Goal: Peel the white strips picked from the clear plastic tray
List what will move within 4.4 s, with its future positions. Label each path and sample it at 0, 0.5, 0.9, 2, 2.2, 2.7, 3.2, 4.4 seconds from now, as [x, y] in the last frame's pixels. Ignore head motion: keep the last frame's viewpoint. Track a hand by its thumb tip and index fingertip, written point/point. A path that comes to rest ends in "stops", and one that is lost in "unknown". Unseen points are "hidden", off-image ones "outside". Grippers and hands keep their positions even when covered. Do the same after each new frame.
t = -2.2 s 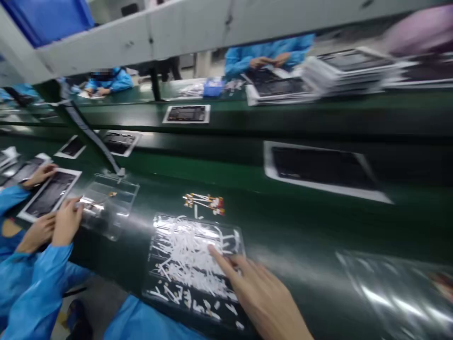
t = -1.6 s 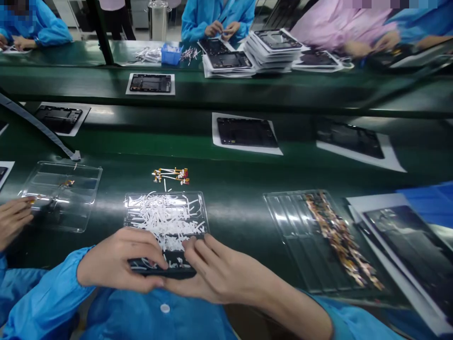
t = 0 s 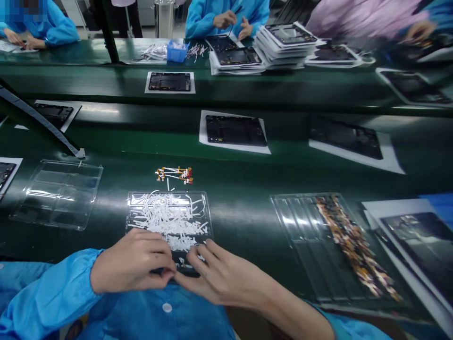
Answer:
small white strip: hidden hidden [171, 244] [189, 227] [185, 225] [188, 235] [173, 241] [173, 187]
left hand: [172, 269]/[174, 274] [169, 272]/[163, 278] [171, 242]/[174, 249] [171, 227]/[172, 225] [187, 229]/[189, 229] [188, 234]/[190, 236] [174, 227]/[183, 229] [167, 187]/[167, 172]
right hand: [188, 269]/[178, 263] [184, 276]/[175, 270] [191, 277]/[170, 261] [204, 266]/[183, 216] [198, 263]/[179, 217] [192, 240]/[184, 225] [203, 225]/[199, 231] [176, 183]/[172, 187]

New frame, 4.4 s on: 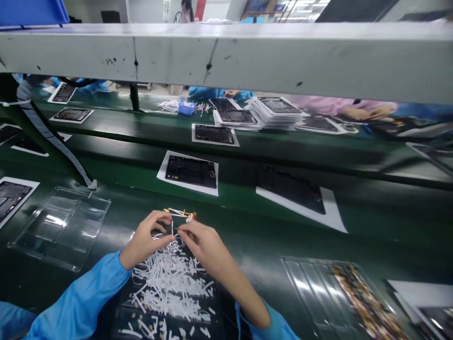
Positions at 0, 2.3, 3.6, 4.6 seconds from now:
small white strip: [176, 234] [172, 280] [180, 292] [177, 294]
left hand: [171, 233]/[172, 217] [166, 282]/[174, 267] [160, 279]/[157, 264] [172, 290]/[179, 282]
right hand: [180, 231]/[176, 234] [175, 290]/[171, 288] [182, 291]/[181, 301] [177, 292]/[173, 292]

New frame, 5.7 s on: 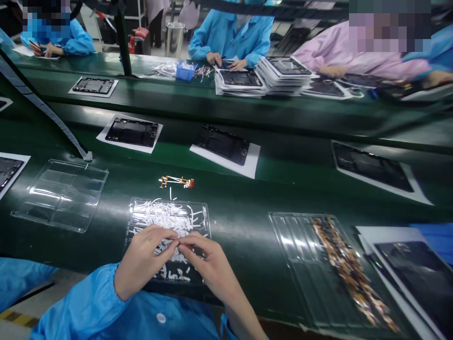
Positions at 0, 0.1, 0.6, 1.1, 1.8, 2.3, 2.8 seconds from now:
small white strip: [178, 241] [177, 242] [193, 250] [182, 241] [182, 241] [178, 232] [175, 226]
left hand: [174, 241]/[179, 238] [173, 241]/[178, 238] [172, 242]/[179, 231] [177, 242]/[176, 235] [176, 239]/[174, 231] [175, 230]/[172, 217] [174, 230]/[166, 209]
right hand: [179, 245]/[173, 247] [179, 245]/[171, 248] [194, 257]/[185, 226] [190, 243]/[179, 230] [190, 237]/[184, 243] [184, 241]/[179, 242] [180, 235]/[174, 229]

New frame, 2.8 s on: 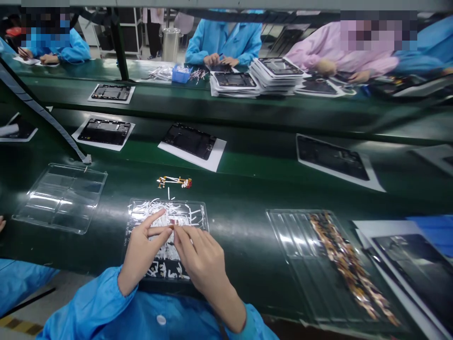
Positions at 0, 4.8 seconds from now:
small white strip: [173, 225] [190, 240]
left hand: [172, 229]/[164, 209] [187, 239]/[189, 234]
right hand: [178, 234]/[172, 228] [188, 242]/[181, 243]

